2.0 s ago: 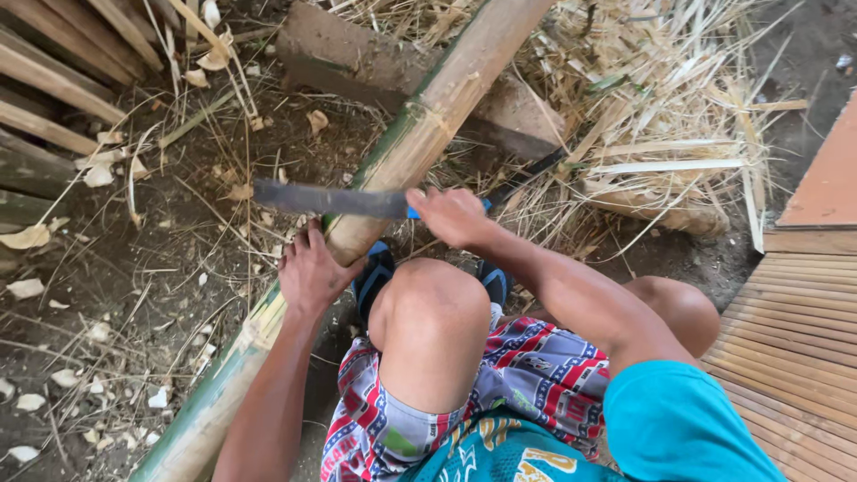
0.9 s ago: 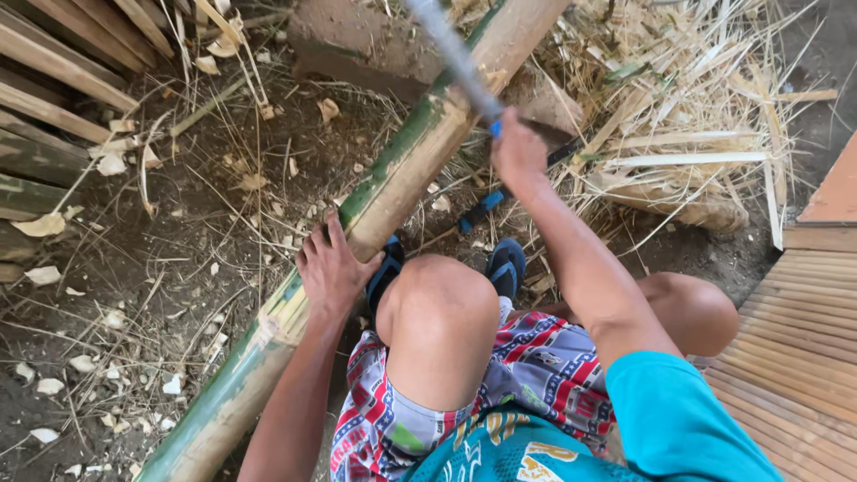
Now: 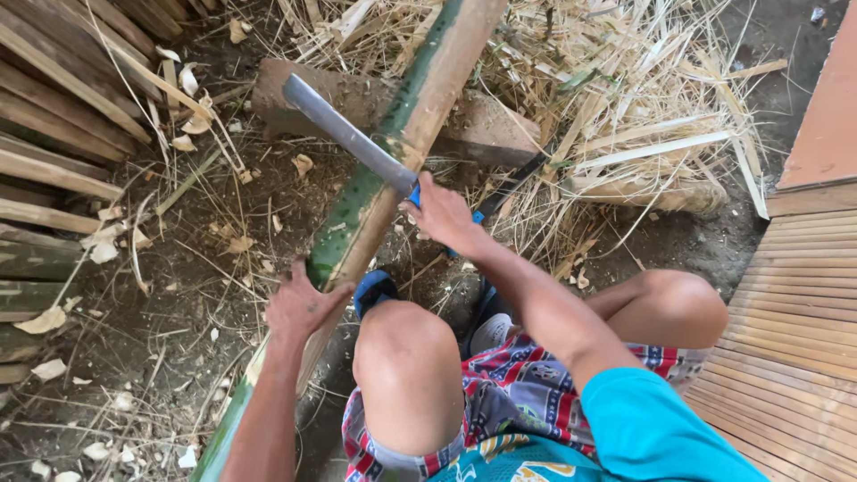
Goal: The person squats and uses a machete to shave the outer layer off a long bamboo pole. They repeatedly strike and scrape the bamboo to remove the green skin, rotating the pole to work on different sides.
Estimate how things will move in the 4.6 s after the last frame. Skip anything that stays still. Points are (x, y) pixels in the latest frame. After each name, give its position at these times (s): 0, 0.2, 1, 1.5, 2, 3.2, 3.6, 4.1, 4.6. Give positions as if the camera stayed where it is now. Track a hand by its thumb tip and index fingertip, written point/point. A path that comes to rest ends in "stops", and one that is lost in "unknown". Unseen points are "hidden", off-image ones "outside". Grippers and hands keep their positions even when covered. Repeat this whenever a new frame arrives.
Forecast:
machete with blue handle: (379, 161) (367, 162) (346, 194) (342, 222) (441, 108) (339, 224) (346, 216) (377, 156) (360, 143)
long bamboo pole: (335, 261) (324, 270) (314, 272) (313, 277) (313, 281) (316, 278) (317, 274) (321, 297) (308, 280)
left hand: (350, 291)/(295, 258) (343, 299)/(292, 258) (334, 294)/(284, 258) (330, 297)/(280, 256) (334, 297)/(285, 260) (345, 299)/(281, 263) (345, 300)/(285, 262) (303, 264)/(297, 268) (325, 293)/(272, 261)
right hand: (402, 205)/(426, 188) (414, 201)/(421, 177) (419, 203)/(419, 191) (409, 213)/(409, 208) (457, 156)/(469, 147) (409, 229)/(404, 217) (418, 217)/(412, 206) (392, 209)/(423, 193) (388, 194)/(413, 168)

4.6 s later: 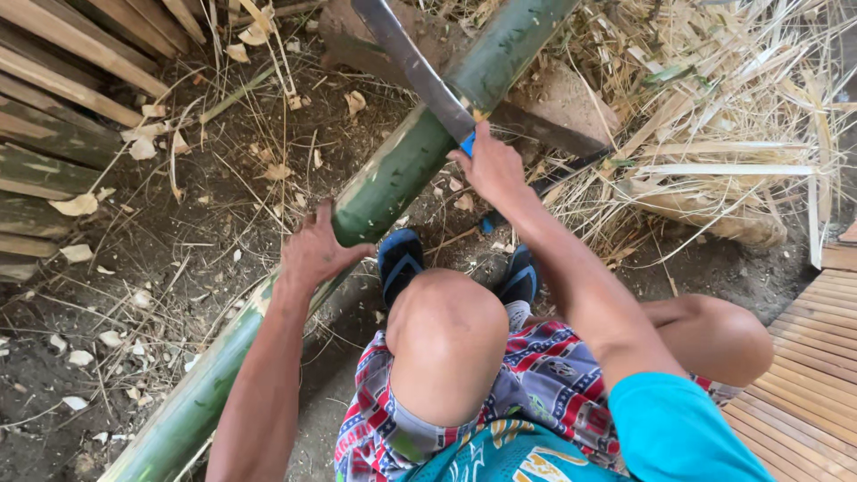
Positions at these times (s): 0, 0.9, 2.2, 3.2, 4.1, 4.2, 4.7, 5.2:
machete with blue handle: (435, 94) (401, 157) (398, 129) (435, 120) (477, 76) (430, 111) (454, 106) (427, 139)
long bamboo pole: (355, 225) (349, 225) (339, 223) (355, 228) (359, 227) (359, 229) (367, 234) (370, 236)
left hand: (370, 242)/(322, 198) (368, 250)/(320, 196) (359, 249)/(317, 196) (373, 256)/(324, 201) (377, 266)/(327, 208) (378, 265)/(327, 209) (387, 269)/(334, 211) (388, 268)/(337, 217)
right hand: (452, 154)/(484, 132) (467, 177)/(471, 173) (463, 173)/(462, 166) (470, 182)/(479, 169) (501, 141)/(507, 130) (484, 172)/(485, 151) (502, 160)/(507, 147) (501, 177)/(489, 160)

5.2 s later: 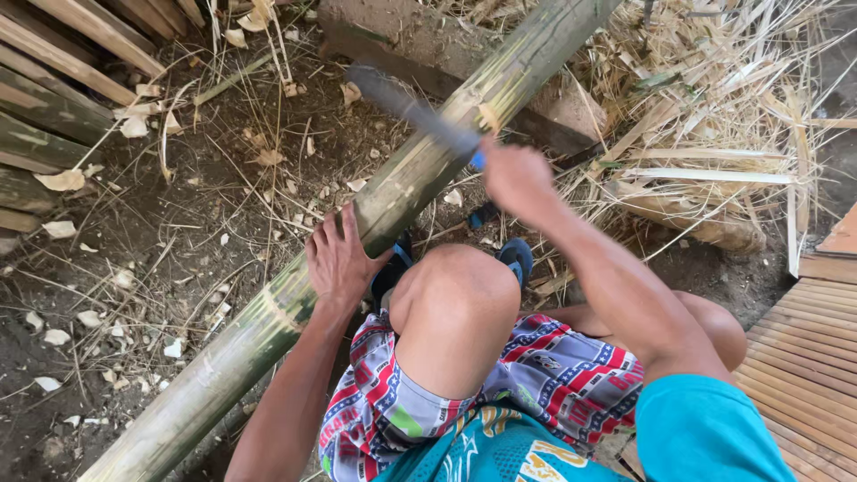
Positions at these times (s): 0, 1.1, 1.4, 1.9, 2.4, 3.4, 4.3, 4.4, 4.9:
machete with blue handle: (437, 127) (560, 51) (500, 46) (506, 18) outside (477, 89) (396, 142) (404, 155) (402, 173)
long bamboo pole: (375, 221) (368, 214) (339, 175) (361, 132) (361, 152) (374, 211) (372, 199) stops
left hand: (392, 254)/(343, 200) (381, 252)/(336, 189) (419, 154)/(371, 85) (464, 90)/(415, 20) (484, 76)/(442, 14) (402, 227)/(369, 166) (390, 228)/(345, 171) (391, 228)/(345, 173) (382, 222)/(346, 165)
right hand: (508, 169)/(496, 152) (554, 118)/(574, 110) (517, 115)/(540, 102) (518, 89)/(543, 73) (521, 73)/(549, 59) (484, 152)/(512, 137) (462, 175)/(459, 159) (478, 177)/(473, 170) (467, 187)/(459, 173)

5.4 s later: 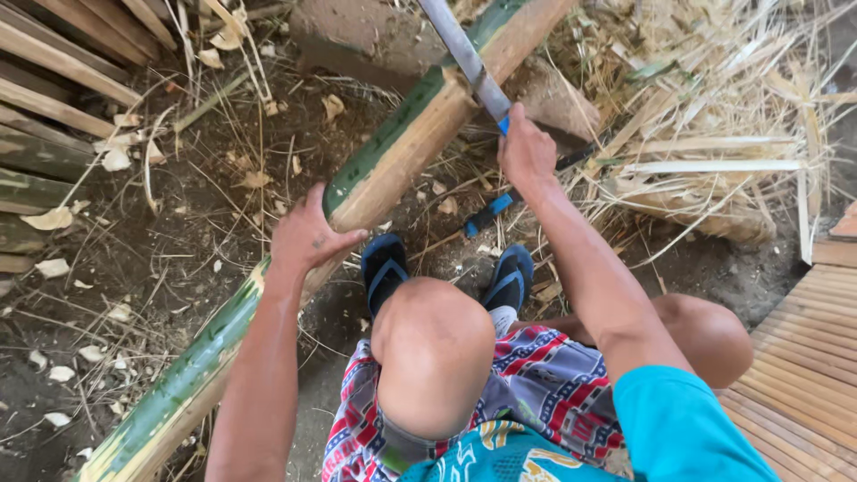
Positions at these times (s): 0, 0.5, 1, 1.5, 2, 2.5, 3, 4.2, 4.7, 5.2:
machete with blue handle: (477, 74) (474, 83) (420, 87) (375, 145) (372, 168) (379, 180) (519, 48) (401, 184) (417, 156) (540, 55)
long bamboo pole: (348, 214) (349, 208) (337, 214) (344, 215) (343, 213) (338, 212) (336, 210) (363, 227) stops
left hand: (364, 235)/(321, 181) (367, 230)/(325, 183) (360, 216)/(326, 195) (366, 239)/(316, 185) (364, 239)/(318, 182) (357, 235)/(317, 181) (357, 233)/(312, 178) (382, 251)/(327, 198) (384, 254)/(332, 201) (385, 249)/(336, 204)
right hand: (500, 138)/(507, 125) (486, 144)/(508, 137) (431, 147)/(462, 132) (423, 186)/(435, 162) (441, 186)/(444, 168) (449, 178)/(449, 168) (529, 102)/(541, 93) (472, 189)/(472, 180) (486, 181)/(481, 170) (530, 118)/(554, 100)

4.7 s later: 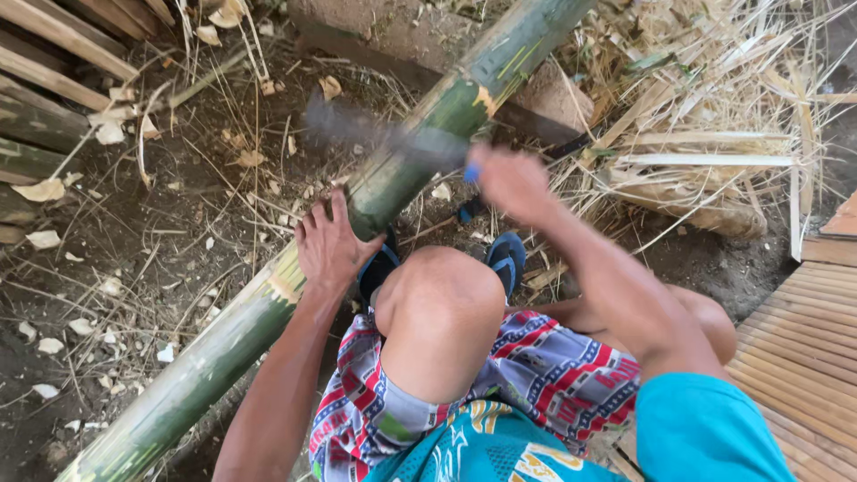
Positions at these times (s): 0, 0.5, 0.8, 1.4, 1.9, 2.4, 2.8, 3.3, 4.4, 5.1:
machete with blue handle: (418, 145) (543, 46) (451, 83) (435, 98) (412, 114) (403, 121) (407, 109) (426, 110) (485, 63) (423, 99)
long bamboo pole: (364, 212) (366, 214) (359, 216) (366, 204) (357, 202) (353, 202) (350, 197) (360, 207) stops
left hand: (383, 243)/(331, 189) (384, 238)/(335, 192) (362, 199)/(342, 183) (385, 237)/(338, 171) (378, 231)/(330, 172) (371, 229)/(328, 171) (370, 228)/(326, 171) (380, 239)/(332, 181) (386, 239)/(338, 182) (384, 233)/(340, 193)
right hand: (486, 171)/(482, 161) (532, 109)/(556, 92) (450, 148)/(484, 135) (462, 161)/(478, 140) (473, 159)/(476, 141) (465, 163)/(466, 143) (471, 158)/(471, 140) (475, 160)/(480, 144) (523, 115)/(529, 101) (449, 153)/(471, 136)

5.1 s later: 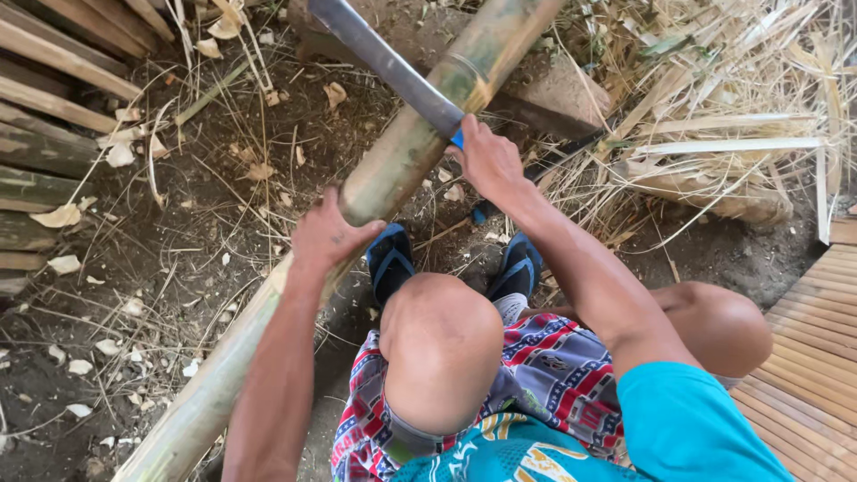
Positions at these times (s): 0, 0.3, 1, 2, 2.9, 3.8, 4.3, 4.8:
machete with blue handle: (419, 94) (421, 105) (480, 59) (547, 23) (490, 62) (438, 105) (422, 162) (463, 84)
left hand: (384, 233)/(339, 193) (388, 242)/(343, 183) (385, 237)/(338, 180) (380, 236)/(338, 177) (375, 237)/(329, 181) (383, 250)/(342, 188) (388, 249)/(349, 188) (374, 242)/(325, 179)
right hand: (448, 149)/(471, 130) (465, 163)/(476, 148) (526, 114)/(527, 99) (535, 85)/(555, 63) (519, 125)/(531, 106) (495, 155)/(494, 154) (494, 179)/(490, 173) (496, 152)/(507, 125)

